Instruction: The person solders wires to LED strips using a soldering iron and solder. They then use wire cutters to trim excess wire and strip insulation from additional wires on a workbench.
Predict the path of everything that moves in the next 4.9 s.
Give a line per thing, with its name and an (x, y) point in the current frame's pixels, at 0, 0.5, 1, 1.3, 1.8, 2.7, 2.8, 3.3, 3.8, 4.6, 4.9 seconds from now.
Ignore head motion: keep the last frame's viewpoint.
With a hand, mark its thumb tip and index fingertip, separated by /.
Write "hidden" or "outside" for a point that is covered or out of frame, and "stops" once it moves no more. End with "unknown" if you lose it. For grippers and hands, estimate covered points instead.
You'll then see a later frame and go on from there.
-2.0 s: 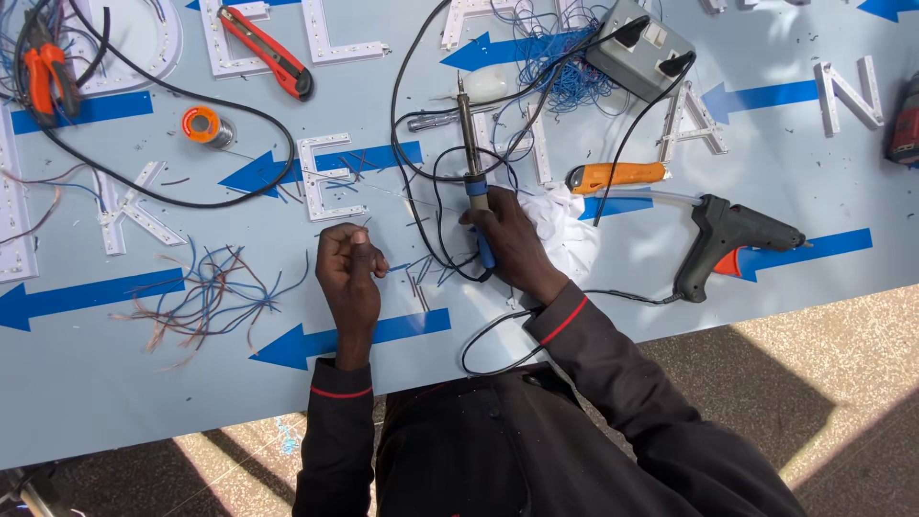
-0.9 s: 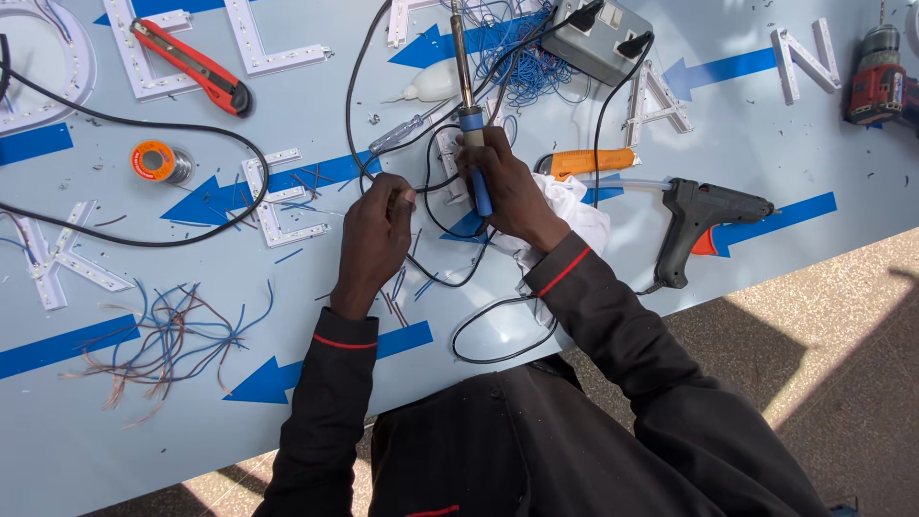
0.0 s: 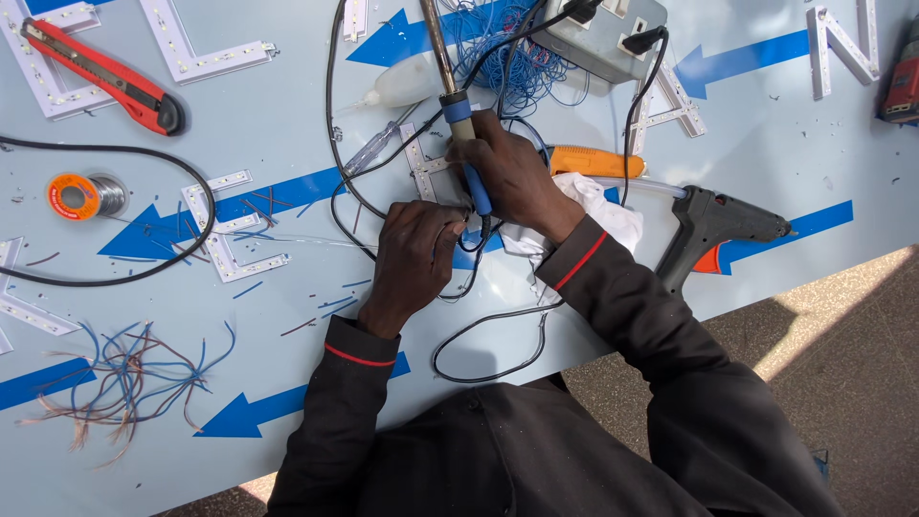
blue-handled soldering iron: (454, 101) (493, 106) (521, 121) (521, 123) (533, 110) stops
thin silver solder wire strand: (345, 244) (327, 221) hidden hidden hidden hidden hidden hidden hidden hidden (345, 208)
left hand: (460, 226)/(465, 222) (418, 166)/(424, 168) (425, 141)/(427, 141) (433, 192)/(441, 186) (475, 156)/(487, 155) (479, 145)/(491, 156) (463, 148)/(475, 157) (461, 148)/(469, 160) (473, 145)/(483, 142) (484, 129)/(480, 111) (441, 171)/(465, 159)
right hand: (455, 164)/(449, 149) (490, 167)/(483, 152) (522, 174)/(514, 159) (515, 179)/(509, 163) (505, 166)/(510, 155) (510, 166)/(517, 154) (499, 168)/(519, 153) (502, 165)/(520, 151) (506, 163)/(514, 149) (496, 167)/(516, 148) (508, 160)/(515, 152)

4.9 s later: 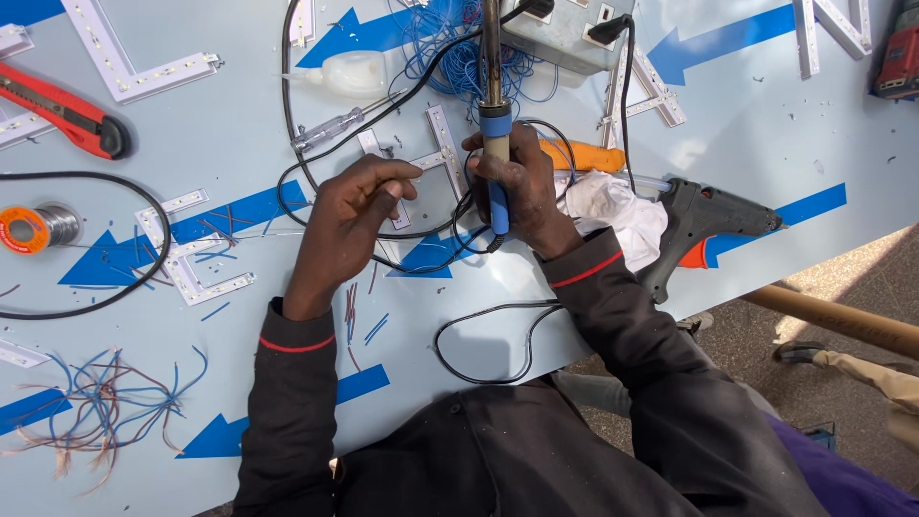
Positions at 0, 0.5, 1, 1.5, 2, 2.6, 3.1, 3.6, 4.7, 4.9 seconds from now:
blue-handled soldering iron: (494, 116) (479, 149) (494, 135) (490, 131) (403, 65) (471, 123) (476, 128) (504, 128) (494, 130) (495, 129)
thin silver solder wire strand: (294, 233) (318, 243) (329, 232) hidden hidden (328, 216) (353, 202) (368, 240) (373, 180) (364, 189)
left hand: (395, 186)/(420, 171) (434, 187)/(443, 175) (437, 188)/(443, 155) (431, 207)/(435, 164) (383, 209)/(395, 205) (357, 189)/(354, 188) (355, 200)/(359, 193) (378, 220)/(385, 198) (369, 176)/(377, 176) (370, 188)/(369, 181)
right hand: (468, 168)/(470, 161) (456, 204)/(460, 199) (470, 176)/(475, 180) (487, 202)/(477, 172) (446, 133)/(423, 94) (519, 140)/(505, 123) (517, 137)/(508, 122) (561, 116)/(539, 123) (548, 115)/(526, 120) (548, 115)/(526, 118)

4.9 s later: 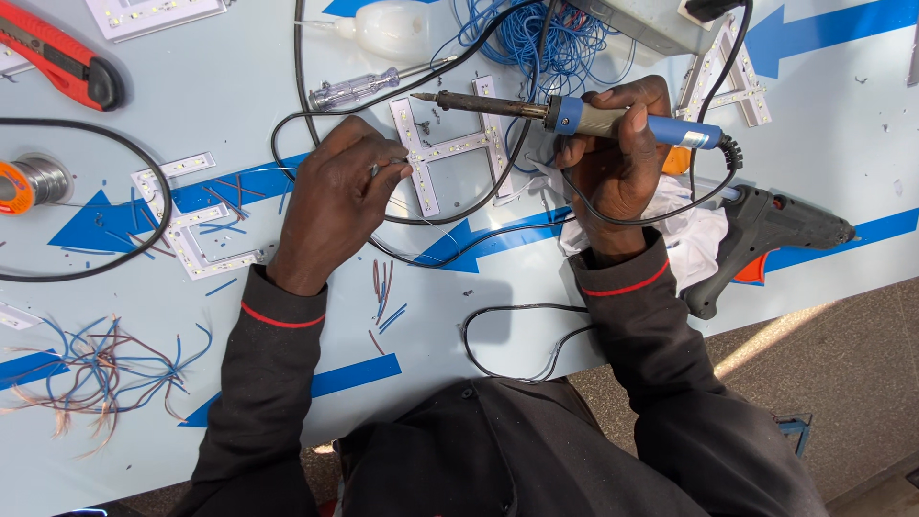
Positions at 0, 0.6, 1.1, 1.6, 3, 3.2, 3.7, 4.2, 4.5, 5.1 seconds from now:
blue-handled soldering iron: (564, 115) (563, 112) (565, 105) (570, 101) (551, 118) (527, 162) (547, 178) stops
thin silver solder wire strand: (399, 164) (386, 156) (411, 149) (408, 155) (374, 194) (378, 187) (383, 170) (399, 164) (404, 161) (408, 161)
left hand: (407, 165)/(406, 155) (409, 163)/(411, 168) (415, 153)/(399, 155) (412, 157)/(415, 161) (393, 191)/(394, 191) (371, 188)/(378, 180) (362, 174)/(379, 164) (383, 167)/(379, 167) (386, 167)/(388, 167) (399, 166)/(399, 164)
right hand: (636, 108)/(604, 105) (635, 111)/(605, 102) (636, 103)/(608, 98) (644, 103)/(616, 94) (585, 146)/(593, 119) (556, 188)/(562, 161) (582, 179)/(582, 165) (576, 177)/(574, 170) stops

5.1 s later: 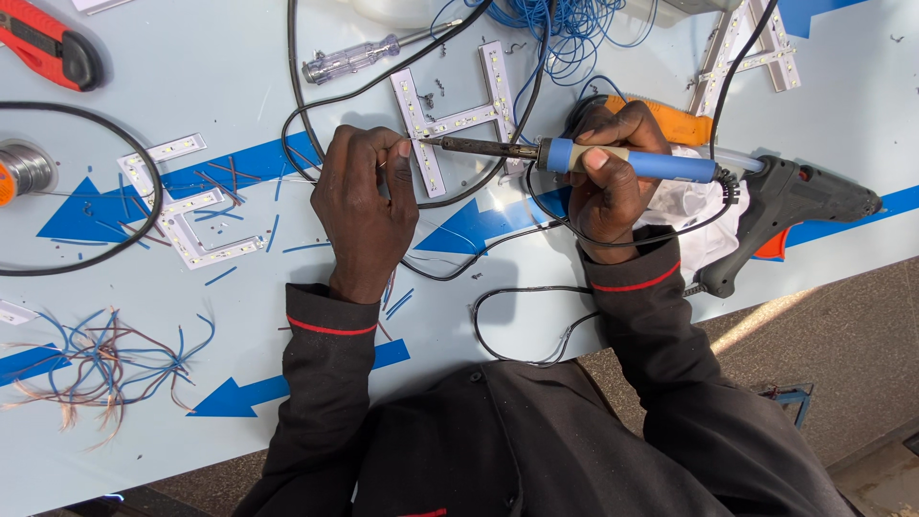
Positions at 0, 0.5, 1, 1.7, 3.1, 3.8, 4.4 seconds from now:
left hand: (399, 145)/(399, 143) (399, 142)/(403, 143) (400, 144)/(398, 142) (400, 145)/(401, 144) (401, 142)/(402, 144) (403, 144)/(406, 145) (400, 163)/(396, 157)

